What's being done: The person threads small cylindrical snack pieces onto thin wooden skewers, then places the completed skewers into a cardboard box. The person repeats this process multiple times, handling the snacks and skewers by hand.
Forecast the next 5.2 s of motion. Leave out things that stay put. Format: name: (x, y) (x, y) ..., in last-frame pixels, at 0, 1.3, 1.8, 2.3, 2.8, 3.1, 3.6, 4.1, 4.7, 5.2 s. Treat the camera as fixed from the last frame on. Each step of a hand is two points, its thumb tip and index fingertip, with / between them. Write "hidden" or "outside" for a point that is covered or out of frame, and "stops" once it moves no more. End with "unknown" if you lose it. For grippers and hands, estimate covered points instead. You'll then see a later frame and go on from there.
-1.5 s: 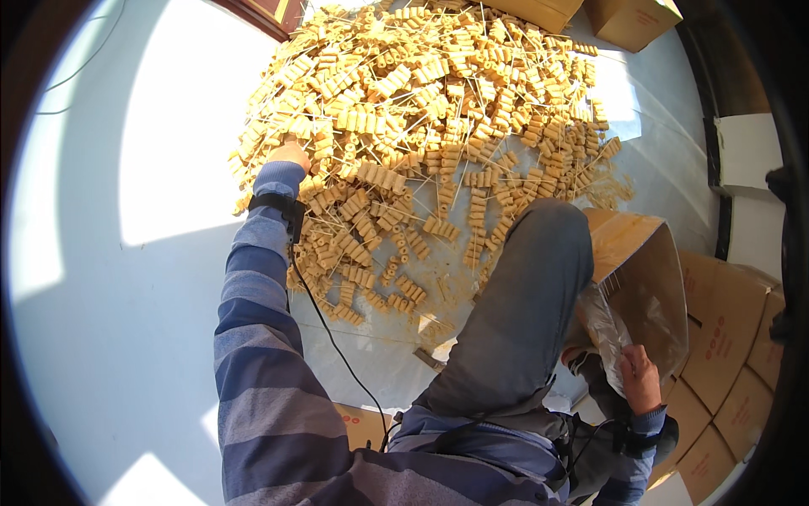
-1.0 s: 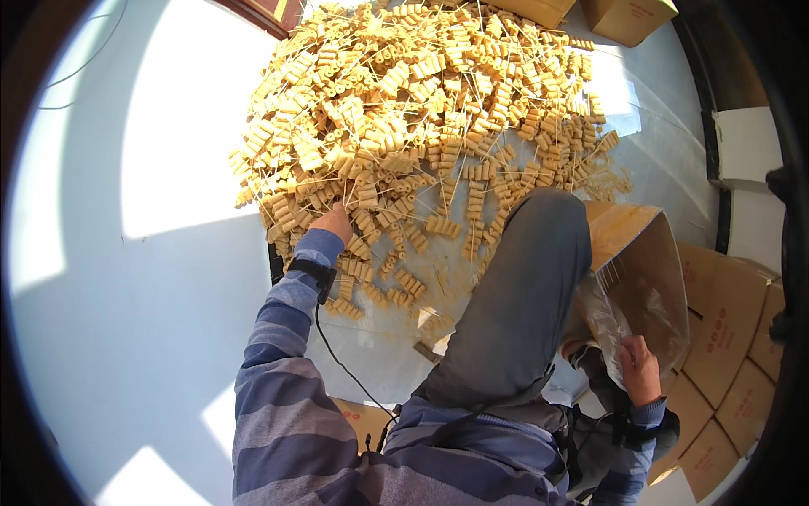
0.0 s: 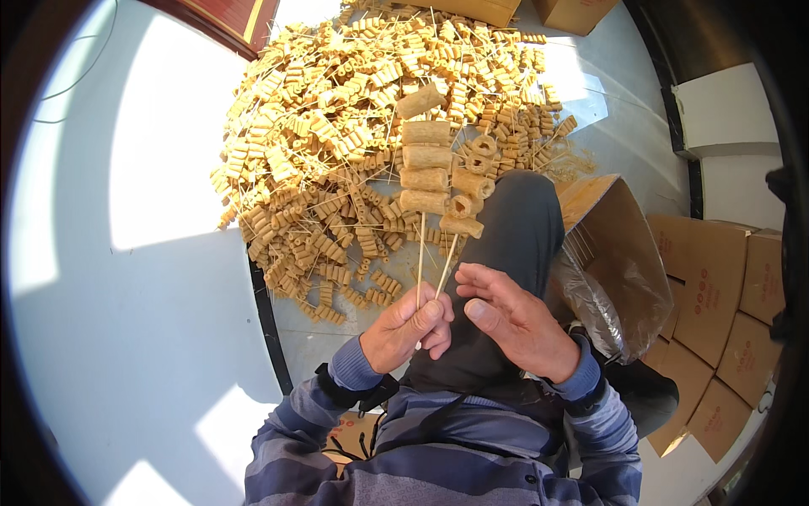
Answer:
pair of snack skewers: (442, 177) (551, 193) (550, 190) (552, 191) (547, 194) (547, 192) (546, 216) (656, 283) (714, 317) (671, 332)
bunch of three snack skewers: hidden hidden hidden hidden hidden (426, 209) (336, 175) (645, 248) (694, 291) (652, 313)
cylindrical snack piece: (420, 101) (546, 141) (544, 144) (546, 144) (542, 143) (543, 144) (526, 172) (638, 213) (744, 279) (705, 281)
left hand: (430, 303)/(445, 319) (378, 156)/(366, 152) (422, 246)/(422, 244) (438, 249)/(436, 250) (444, 247)/(441, 250) (429, 240)/(429, 241) (349, 195)/(344, 184) (575, 369)/(607, 354) (583, 423)/(618, 404) (652, 328)/(656, 295)
right hand: (482, 310)/(471, 282) (518, 250)/(489, 257) (523, 251)/(493, 259) (523, 253)/(494, 261) (518, 256)/(491, 264) (518, 256)/(491, 263) (535, 261)/(497, 281) (628, 317)/(581, 304) (662, 353)/(639, 345) (619, 376)/(596, 367)

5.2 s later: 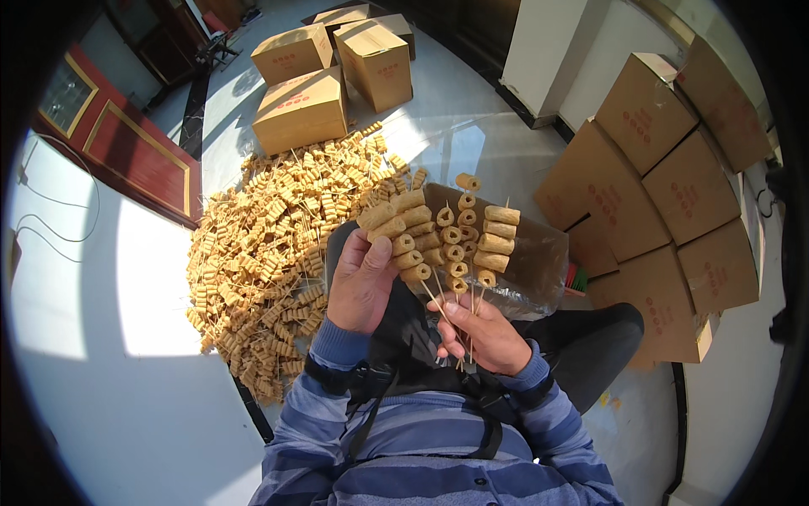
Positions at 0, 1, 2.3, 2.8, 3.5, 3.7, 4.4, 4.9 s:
pair of snack skewers: (480, 240) (456, 259) (440, 284) (449, 277) (459, 269) (448, 280) (412, 309) (413, 314)
bunch of three snack skewers: (411, 237) (413, 283) (367, 266) (374, 268) (374, 365) (389, 376) (369, 367) (369, 367)
cylindrical snack piece: (468, 182) (434, 204) (409, 259) (410, 245) (422, 242) (408, 257) (367, 294) (357, 288)
left hand: (386, 240)/(395, 224) (384, 282)/(422, 252) (340, 268)/(376, 228) (353, 266)/(390, 237) (372, 385)/(377, 351) (388, 401)/(396, 354) (354, 302)/(370, 285) (346, 292)/(358, 286)
right hand: (450, 302)/(429, 310) (445, 316)/(433, 344) (465, 326)/(444, 356) (462, 323)/(443, 336) (473, 315)/(454, 332) (466, 322)/(450, 340) (446, 340)/(434, 363) (440, 345)/(431, 366)

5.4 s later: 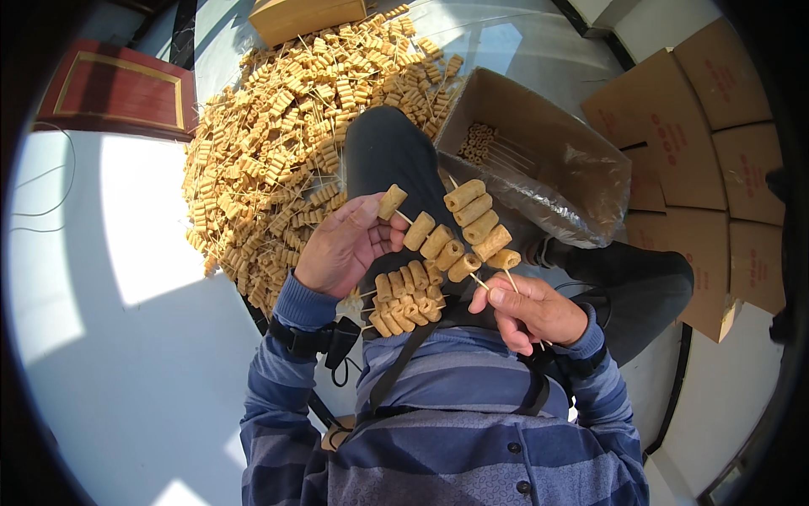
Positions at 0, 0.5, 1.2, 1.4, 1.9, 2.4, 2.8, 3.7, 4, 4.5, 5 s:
pair of snack skewers: (459, 235) (457, 236) (452, 244) (453, 242) (461, 236) (454, 234) (451, 227) (451, 244) (448, 246) (449, 249) (452, 238)
cylindrical snack piece: (392, 201) (390, 205) (389, 216) (399, 225) (409, 213) (408, 210) (398, 206) (420, 202) (418, 207) (413, 208) (421, 212)
left hand: (366, 200)/(397, 200) (367, 207)/(396, 199) (377, 229)/(395, 212) (382, 235)/(403, 218) (385, 215)/(420, 203) (389, 213)/(420, 200) (389, 218)/(410, 193) (421, 227)/(428, 184) (422, 234)/(422, 186) (420, 236)/(413, 178) (407, 223)/(424, 194)
right hand: (496, 287)/(478, 311) (495, 289)/(477, 313) (489, 296)/(473, 318) (490, 295)/(474, 318) (493, 289)/(475, 314) (487, 286)/(472, 312) (490, 268)/(467, 291) (489, 262)/(473, 292) (484, 261)/(470, 273) (480, 299)/(452, 281) (472, 287)/(461, 299)

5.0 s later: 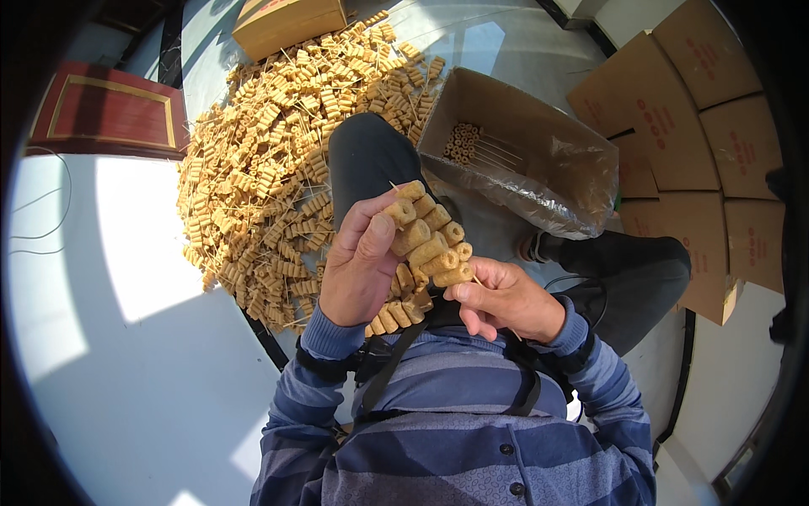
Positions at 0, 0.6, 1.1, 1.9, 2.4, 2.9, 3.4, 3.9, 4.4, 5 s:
pair of snack skewers: (432, 238) (437, 226) (429, 222) (437, 217) (435, 224) (435, 225) (436, 229) (434, 235) (429, 242) (426, 251)
cylindrical snack piece: (398, 214) (402, 217) (394, 204) (378, 190) (385, 196) (369, 189) (366, 191) (363, 194) (365, 204) (367, 219)
left hand: (385, 226)/(401, 196) (383, 230)/(404, 198) (394, 228)/(406, 204) (391, 227)/(400, 204) (364, 204)/(378, 189) (358, 203)/(366, 185) (356, 207)/(359, 185) (350, 205)/(362, 188) (350, 217)/(363, 200) (351, 229)/(366, 212)
right hand: (457, 285)/(448, 298) (469, 273)/(451, 289) (457, 269)/(443, 292) (458, 272)/(448, 288) (456, 273)/(456, 286) (461, 275)/(451, 286) (461, 278)/(450, 292) (460, 284)/(451, 296) (458, 290)/(449, 303) (451, 302)/(456, 312)

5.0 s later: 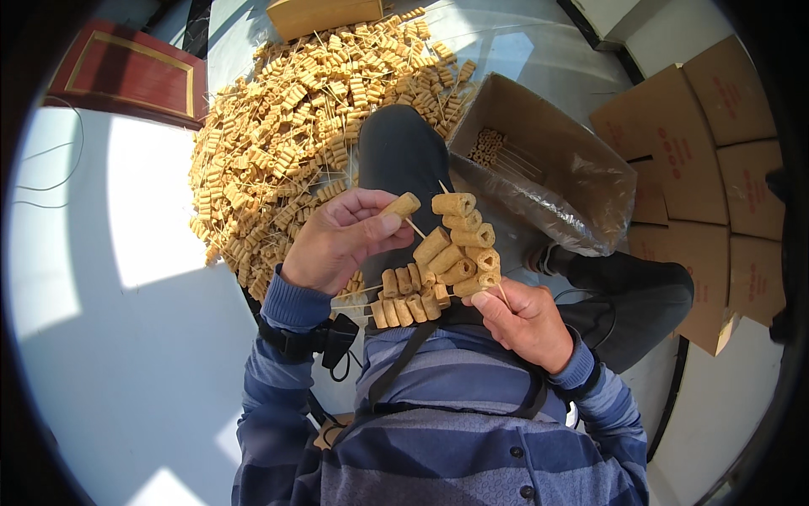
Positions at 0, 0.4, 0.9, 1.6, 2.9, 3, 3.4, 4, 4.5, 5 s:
pair of snack skewers: (455, 248) (452, 238) (504, 201) (502, 204) (479, 214) (486, 208) (554, 195) (557, 191) (540, 191) (533, 197)
bunch of three snack skewers: (408, 296) (408, 296) (415, 292) (420, 299) (413, 341) (414, 308) (468, 190) (507, 200) (490, 197) (478, 193)
cylindrical snack piece: (401, 209) (413, 219) (475, 173) (472, 179) (450, 195) (460, 187) (533, 157) (545, 142) (524, 149) (509, 148)
left hand: (384, 216)/(400, 202) (404, 227)/(421, 207) (398, 309)/(388, 238) (427, 328)/(418, 276) (426, 352)/(435, 300) (426, 319)/(434, 266) (449, 180)/(481, 151) (483, 185)/(518, 169) (467, 176)/(514, 165) (455, 176)/(506, 153)
right hand: (473, 301)/(476, 311) (472, 293)/(466, 306) (516, 244)/(494, 265) (512, 248)/(497, 266) (496, 255)/(482, 275) (504, 251)/(487, 271) (554, 244)/(530, 259) (546, 245)/(523, 250) (524, 248)/(497, 254) (530, 254)/(525, 255)

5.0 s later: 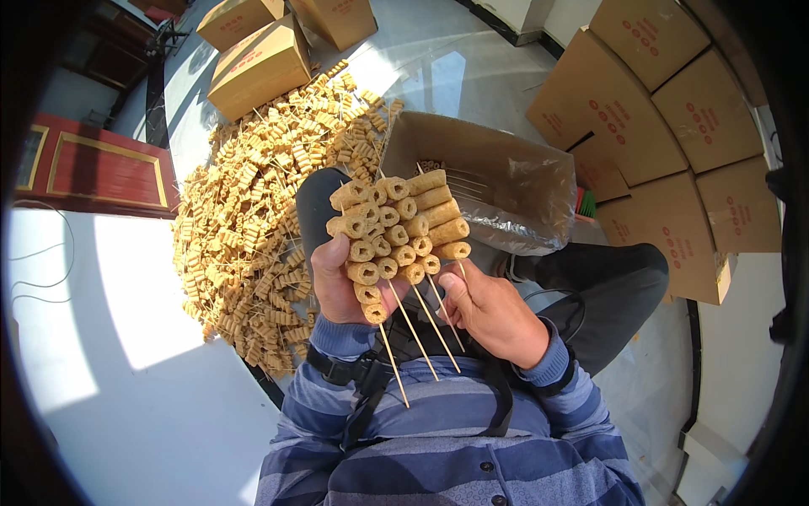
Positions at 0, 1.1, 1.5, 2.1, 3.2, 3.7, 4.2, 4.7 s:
pair of snack skewers: (429, 225) (445, 258) (440, 257) hidden hidden (513, 180) (508, 220) (508, 232)
bunch of three snack skewers: (367, 240) (395, 261) (393, 263) (395, 246) (460, 196) (497, 177) (490, 225) (491, 239)
left hand: (334, 234)/(393, 193) (373, 253)/(425, 199) (368, 248)/(428, 204) (361, 204)/(421, 188) (445, 209)/(458, 177) (500, 192)/(495, 153) (503, 228)/(491, 218) (503, 241)/(505, 224)
right hand: (443, 278)/(449, 278) (415, 330)/(401, 178) (411, 320)/(410, 199) (395, 317)/(394, 186) (451, 263)/(500, 177) (612, 227)/(618, 199) (590, 223)/(589, 210) (579, 226)/(578, 212)

